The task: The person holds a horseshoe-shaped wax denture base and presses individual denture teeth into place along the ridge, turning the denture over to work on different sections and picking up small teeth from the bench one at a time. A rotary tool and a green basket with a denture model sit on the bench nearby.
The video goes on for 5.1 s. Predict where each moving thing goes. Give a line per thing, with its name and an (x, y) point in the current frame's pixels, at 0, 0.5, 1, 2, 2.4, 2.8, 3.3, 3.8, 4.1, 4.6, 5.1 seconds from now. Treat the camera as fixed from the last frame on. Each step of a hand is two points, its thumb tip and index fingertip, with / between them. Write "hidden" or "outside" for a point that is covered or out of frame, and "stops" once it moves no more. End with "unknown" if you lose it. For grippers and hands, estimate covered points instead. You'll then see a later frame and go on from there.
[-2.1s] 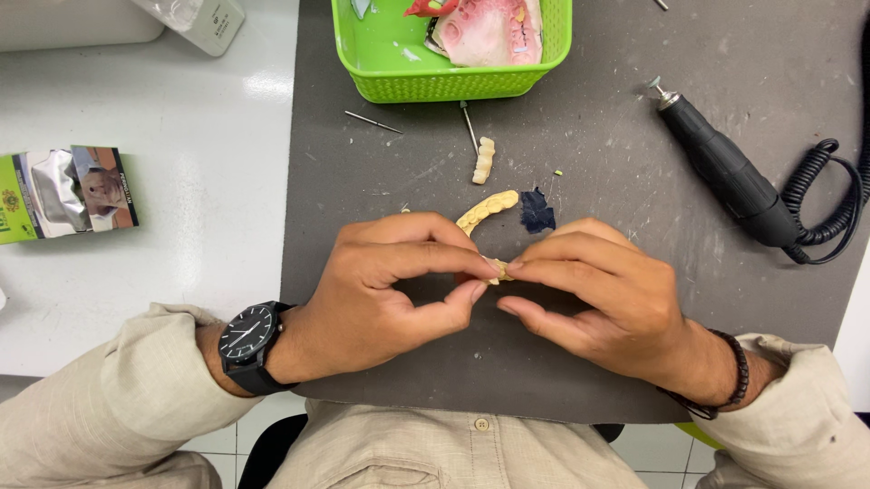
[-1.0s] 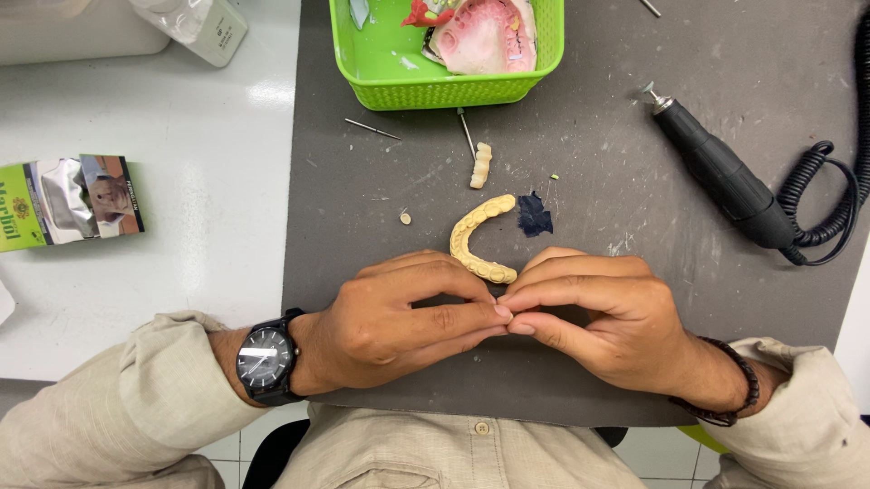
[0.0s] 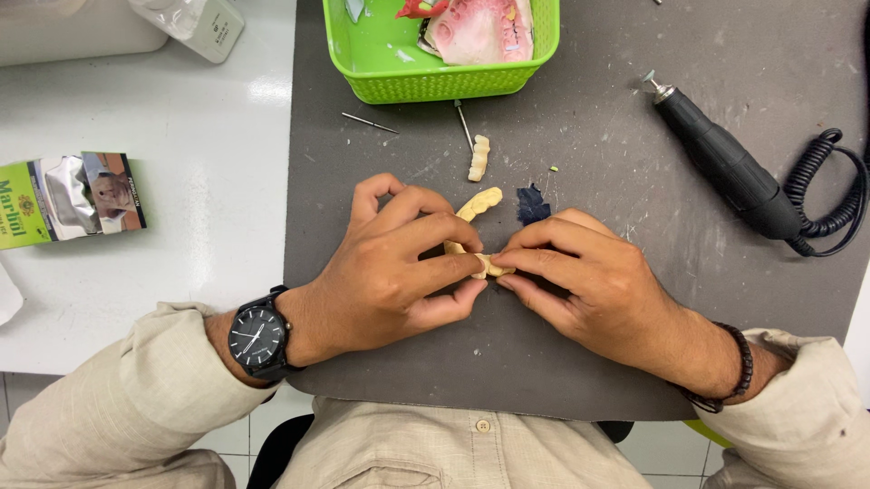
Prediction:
yellow horseshoe-shaped dental arch model: (470, 238) (471, 236) (475, 235) (495, 291) (496, 295) (501, 305) (499, 310) (494, 293) (499, 286) (484, 262) (480, 256)
left hand: (474, 288)/(471, 272) (475, 283)/(474, 265) (468, 284)/(489, 261) (482, 316)/(504, 280) (485, 325)/(496, 284) (495, 343)/(500, 290) (498, 354)/(500, 297) (488, 323)/(499, 289) (493, 324)/(498, 278) (483, 309)/(481, 296) (478, 306)/(489, 285)
right hand: (503, 285)/(499, 260) (501, 286)/(499, 260) (523, 269)/(521, 245) (546, 290)/(527, 269) (549, 294)/(530, 270) (548, 314)/(545, 277) (545, 329)/(546, 285) (538, 304)/(540, 271) (538, 302)/(539, 270) (509, 316)/(521, 287) (517, 304)/(527, 278)

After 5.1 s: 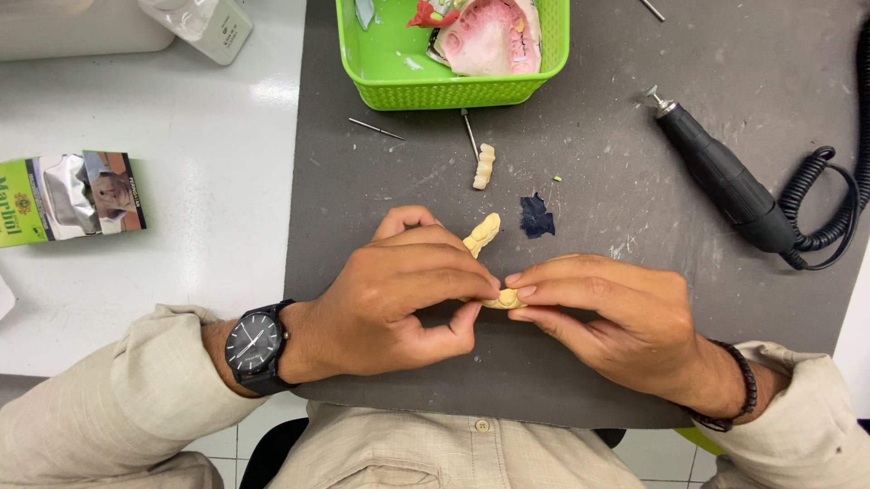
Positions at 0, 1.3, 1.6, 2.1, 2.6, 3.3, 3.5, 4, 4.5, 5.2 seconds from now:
yellow horseshoe-shaped dental arch model: (485, 265) (508, 317) (511, 293) (484, 276) (488, 278) (502, 291) (507, 295) (499, 322) (501, 250) (511, 308)
left hand: (479, 313)/(492, 293) (480, 325)/(499, 279) (494, 328)/(490, 252) (492, 331)/(502, 232) (492, 333)/(503, 229) (491, 334)/(501, 259) (498, 341)/(502, 260) (484, 326)/(508, 279) (491, 313)/(510, 279) (464, 344)/(467, 302)
right hand: (518, 312)/(529, 286) (544, 334)/(545, 317) (529, 324)/(540, 308) (520, 315)/(539, 286) (523, 321)/(542, 285) (530, 312)/(544, 286) (531, 331)/(538, 312) (528, 330)/(535, 316) (532, 311)/(550, 272) (520, 322)/(535, 280)

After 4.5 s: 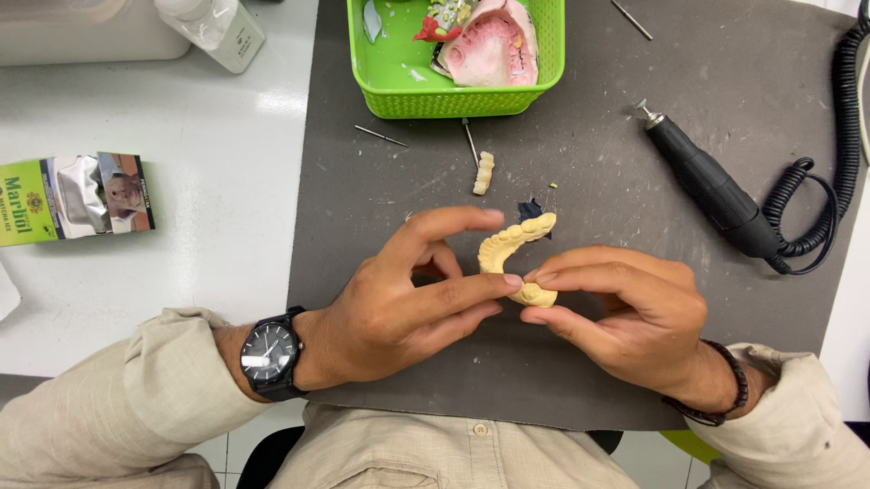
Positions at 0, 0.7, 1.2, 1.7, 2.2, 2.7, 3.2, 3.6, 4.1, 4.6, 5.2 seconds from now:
yellow horseshoe-shaped dental arch model: (500, 253) (510, 308) (514, 289) (522, 320) (498, 288) (507, 304) (512, 294) (521, 317) (526, 331) (516, 338) (527, 323)
left hand: (490, 313)/(509, 280) (465, 343)/(468, 301) (489, 311)/(481, 270) (488, 311)/(490, 288) (488, 311)/(496, 262) (488, 317)/(502, 282) (488, 312)/(486, 274) (490, 302)/(501, 266) (489, 313)/(503, 269) (488, 315)/(507, 276) (484, 299)/(492, 262)
right hand: (530, 312)/(548, 274) (519, 323)/(533, 281) (529, 311)/(551, 287) (550, 345)/(552, 302) (513, 320)/(531, 281) (512, 339)/(534, 303) (513, 342)/(542, 286) (544, 310)/(526, 273) (537, 314)/(522, 276) (547, 317)/(524, 283) (549, 306)/(524, 269)

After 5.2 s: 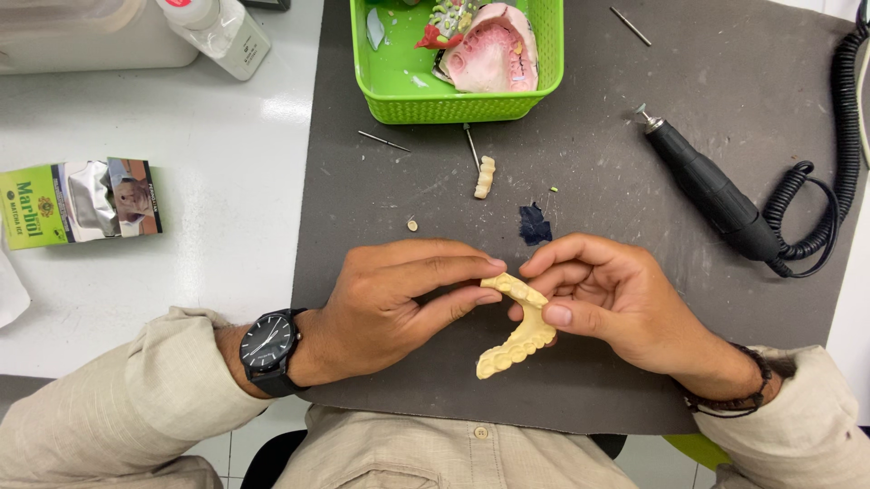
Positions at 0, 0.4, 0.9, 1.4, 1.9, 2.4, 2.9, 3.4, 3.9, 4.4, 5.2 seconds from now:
yellow horseshoe-shaped dental arch model: (529, 326) (546, 299) (547, 300) (538, 311) (511, 297) (515, 308) (514, 308) (519, 323) (514, 319) (530, 309) (532, 315)
left hand: (485, 301)/(493, 265) (487, 310)/(487, 269) (487, 308)/(487, 266) (487, 301)/(486, 262) (492, 306)/(493, 263) (494, 322)/(501, 293) (494, 318)/(501, 289) (498, 332)/(504, 301) (488, 335)/(494, 315) (498, 340)/(519, 312) (498, 335)/(518, 308)
right hand: (550, 309)/(525, 272) (572, 272)/(532, 261) (571, 270)/(532, 272) (561, 287)/(531, 270) (530, 340)/(532, 282) (517, 350)/(539, 307) (516, 350)/(539, 306) (517, 370)/(528, 297) (516, 368)/(537, 291) (515, 361)/(538, 268) (528, 364)/(521, 262)

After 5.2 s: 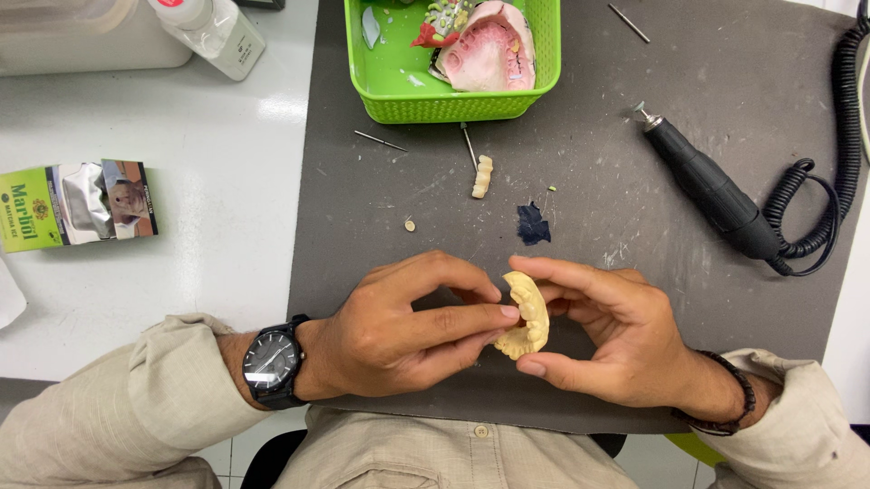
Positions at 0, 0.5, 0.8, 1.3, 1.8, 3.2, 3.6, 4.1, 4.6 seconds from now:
yellow horseshoe-shaped dental arch model: (530, 315) (539, 339) (543, 335) (525, 338) (526, 337) (498, 236) (498, 236) (499, 236) (504, 241)
small ivory denture tooth: hidden hidden hidden hidden (511, 296) (539, 297) (517, 294) (481, 290) (480, 251)
left hand: (496, 336)/(516, 308) (490, 316)/(503, 279) (490, 312)/(500, 277) (490, 321)/(508, 294) (489, 327)/(511, 299) (485, 320)/(494, 290) (500, 348)/(513, 324) (482, 302)/(482, 275) (469, 264)/(476, 240)
right hand: (527, 365)/(519, 262) (553, 318)/(517, 252) (550, 311)/(518, 260) (522, 311)/(538, 274) (520, 311)/(542, 280) (554, 287)/(533, 272) (525, 322)/(513, 294) (522, 285)/(526, 255) (515, 292)/(515, 260)

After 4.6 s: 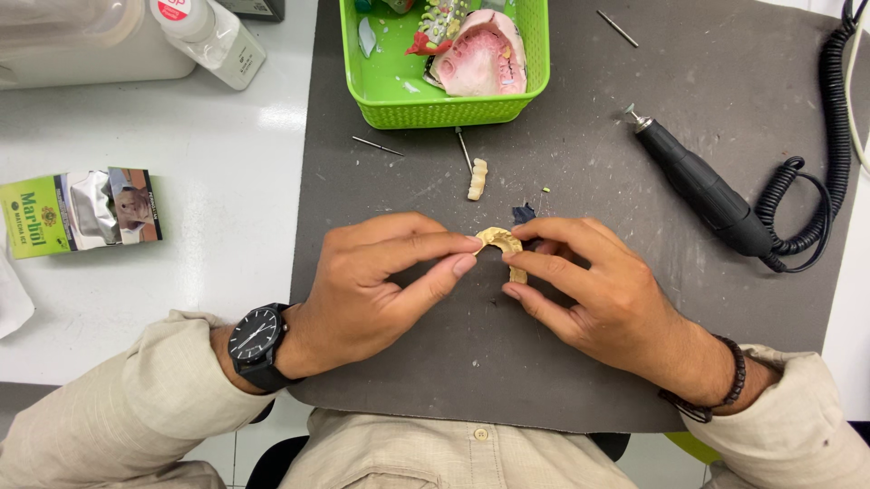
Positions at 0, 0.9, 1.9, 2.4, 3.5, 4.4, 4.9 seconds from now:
yellow horseshoe-shaped dental arch model: (500, 242) (502, 285) (501, 307) stops
left hand: (466, 264)/(472, 240) (477, 280)/(480, 255) (482, 323)/(495, 297) (484, 321)/(495, 297) (488, 320)/(478, 302) (488, 331)/(476, 311) (491, 334)/(478, 305)
right hand: (512, 292)/(512, 260) (510, 276)/(524, 267) (520, 313)/(526, 298) (520, 315)/(526, 300) (523, 313)/(528, 302) (520, 331)/(535, 309) (517, 339)/(540, 316)

